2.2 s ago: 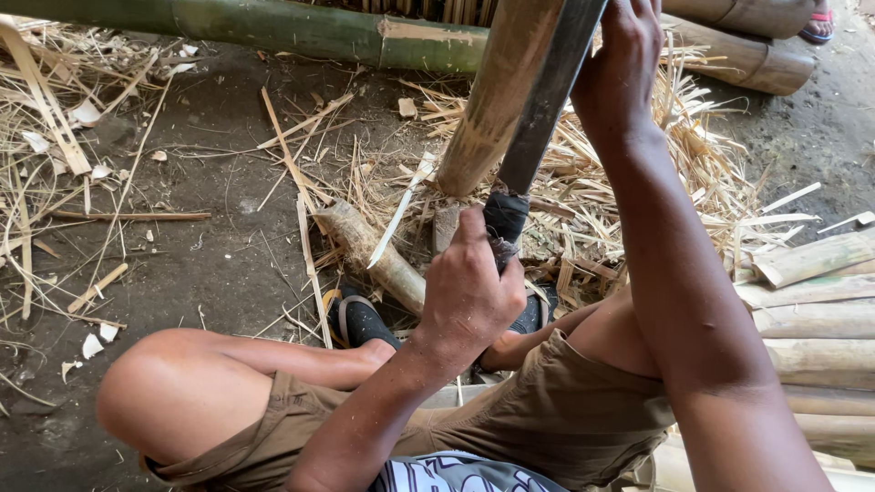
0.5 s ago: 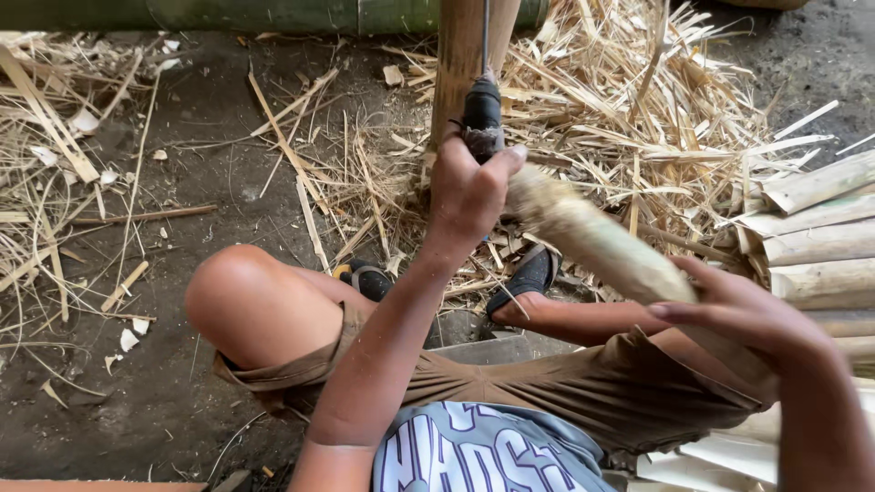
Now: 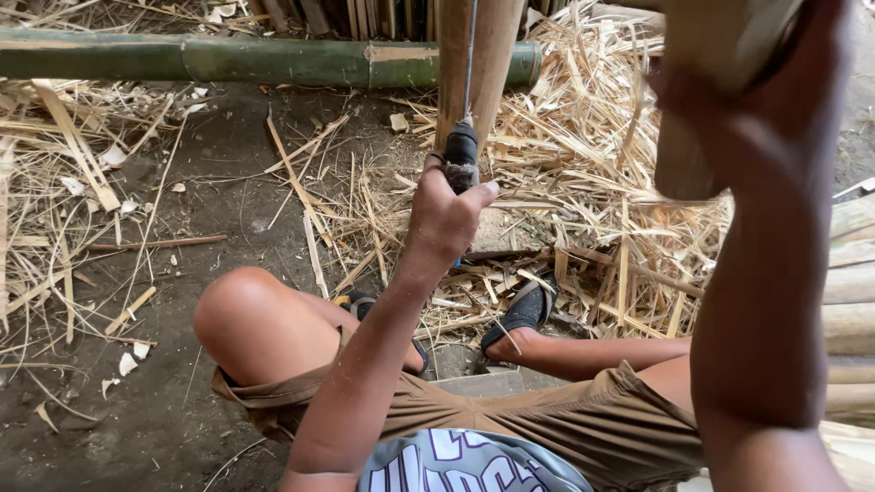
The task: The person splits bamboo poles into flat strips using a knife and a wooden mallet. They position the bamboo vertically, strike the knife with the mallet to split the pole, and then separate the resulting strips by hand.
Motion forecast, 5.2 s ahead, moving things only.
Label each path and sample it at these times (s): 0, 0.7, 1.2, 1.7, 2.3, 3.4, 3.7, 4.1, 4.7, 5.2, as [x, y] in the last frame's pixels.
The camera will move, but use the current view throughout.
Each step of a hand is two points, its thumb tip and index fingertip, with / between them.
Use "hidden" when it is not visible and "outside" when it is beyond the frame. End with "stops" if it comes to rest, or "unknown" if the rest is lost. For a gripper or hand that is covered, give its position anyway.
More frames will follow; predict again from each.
machete with black and blue handle: [468, 102] [440, 131] [425, 132] [434, 148] [440, 158] [345, 240] [264, 281] [277, 272] stops
wooden club mallet: [718, 68] [639, 82] [578, 84] [490, 106] [525, 108] [428, 211] [326, 243] [311, 281] stops
tan bamboo section with white interior: [481, 61] [480, 105] [473, 108] [475, 135] [484, 128] [495, 159] [495, 159] [495, 159] [514, 165] [636, 261]
left hand: [491, 188]/[468, 172] [463, 201]/[453, 191] [426, 200]/[422, 193] [438, 201]/[428, 209] [439, 210]/[427, 220] [343, 288]/[334, 295] [295, 325]/[278, 335] [338, 241]/[333, 233] [467, 187]/[461, 198] [617, 278]/[585, 286]
right hand: [640, 142]/[707, 30] [577, 97]/outside [559, 130]/[604, 43] [516, 179]/[533, 130] [526, 173]/[555, 123] [452, 285]/[468, 250] [363, 304]/[377, 264] [462, 245]/[469, 235] [503, 216]/[509, 211] [623, 319]/[623, 312]

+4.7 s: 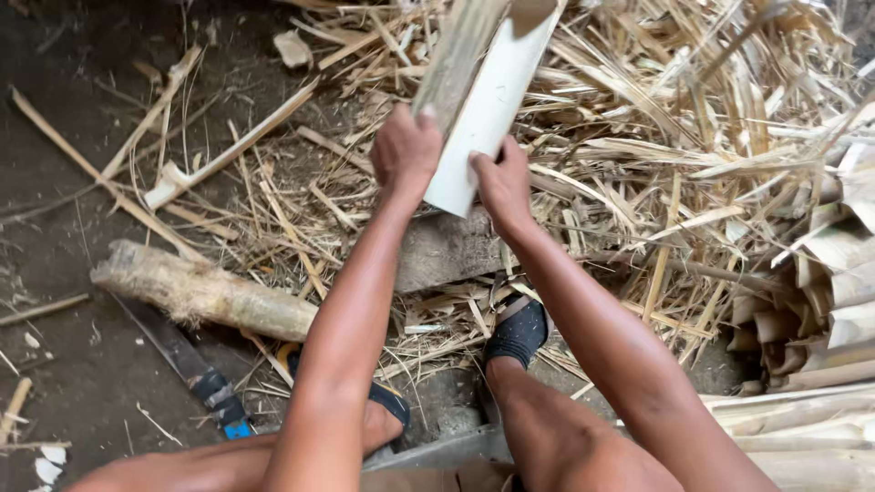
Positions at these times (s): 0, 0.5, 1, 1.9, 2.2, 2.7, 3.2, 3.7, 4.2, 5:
tan bamboo section with white interior: [489, 82] [700, 240] outside [836, 460] stops
left hand: [422, 113]/[417, 130] [659, 286]/[607, 272] outside/[770, 475] [658, 327]/[659, 315] [691, 194]/[701, 191] outside outside outside outside outside
right hand: [481, 157]/[490, 142] [659, 320]/[657, 301] outside [794, 488]/[810, 452] [744, 287]/[747, 256] [645, 11]/outside outside outside outside [784, 22]/outside

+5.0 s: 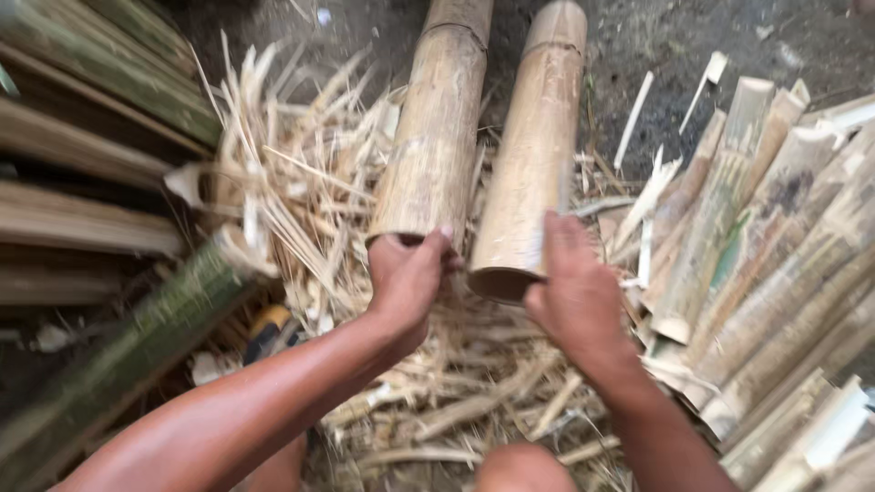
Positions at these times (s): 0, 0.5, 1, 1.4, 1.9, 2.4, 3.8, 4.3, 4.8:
thick tan bamboo tube: [435, 116] [491, 163] [484, 180] [498, 250] [511, 466] outside hidden hidden hidden
slimmer tan bamboo tube: [533, 150] [541, 197] [508, 225] [553, 332] outside outside stops
left hand: [446, 225]/[445, 227] [518, 291]/[504, 289] [505, 305]/[494, 332] [528, 348]/[517, 372] outside outside unknown
right hand: [554, 277]/[558, 209] [556, 319]/[568, 258] [545, 328]/[541, 264] [599, 366]/[595, 311] outside outside outside outside outside

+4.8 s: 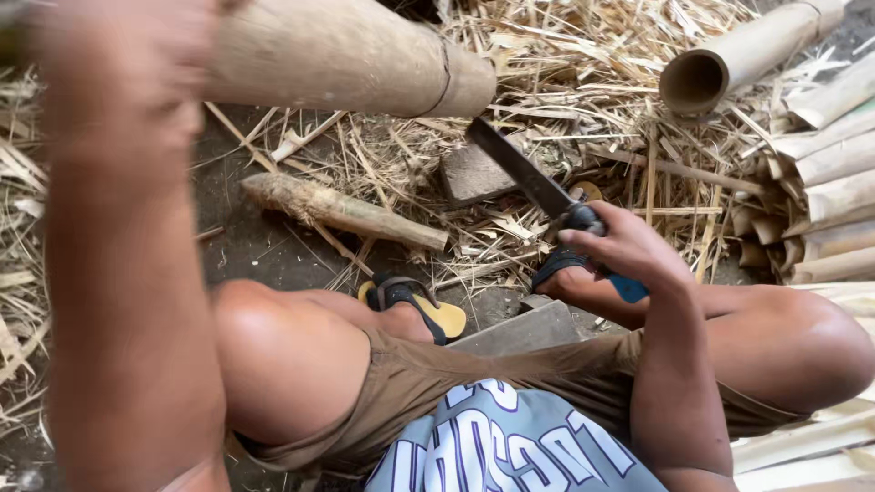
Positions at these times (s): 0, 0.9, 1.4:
machete with black and blue handle: [536, 184] [571, 94] [576, 41]
thick tan bamboo tube: hidden [487, 26] [487, 3]
right hand: [559, 231]/[572, 226] [542, 185]/[563, 161] [533, 145]/[549, 132]

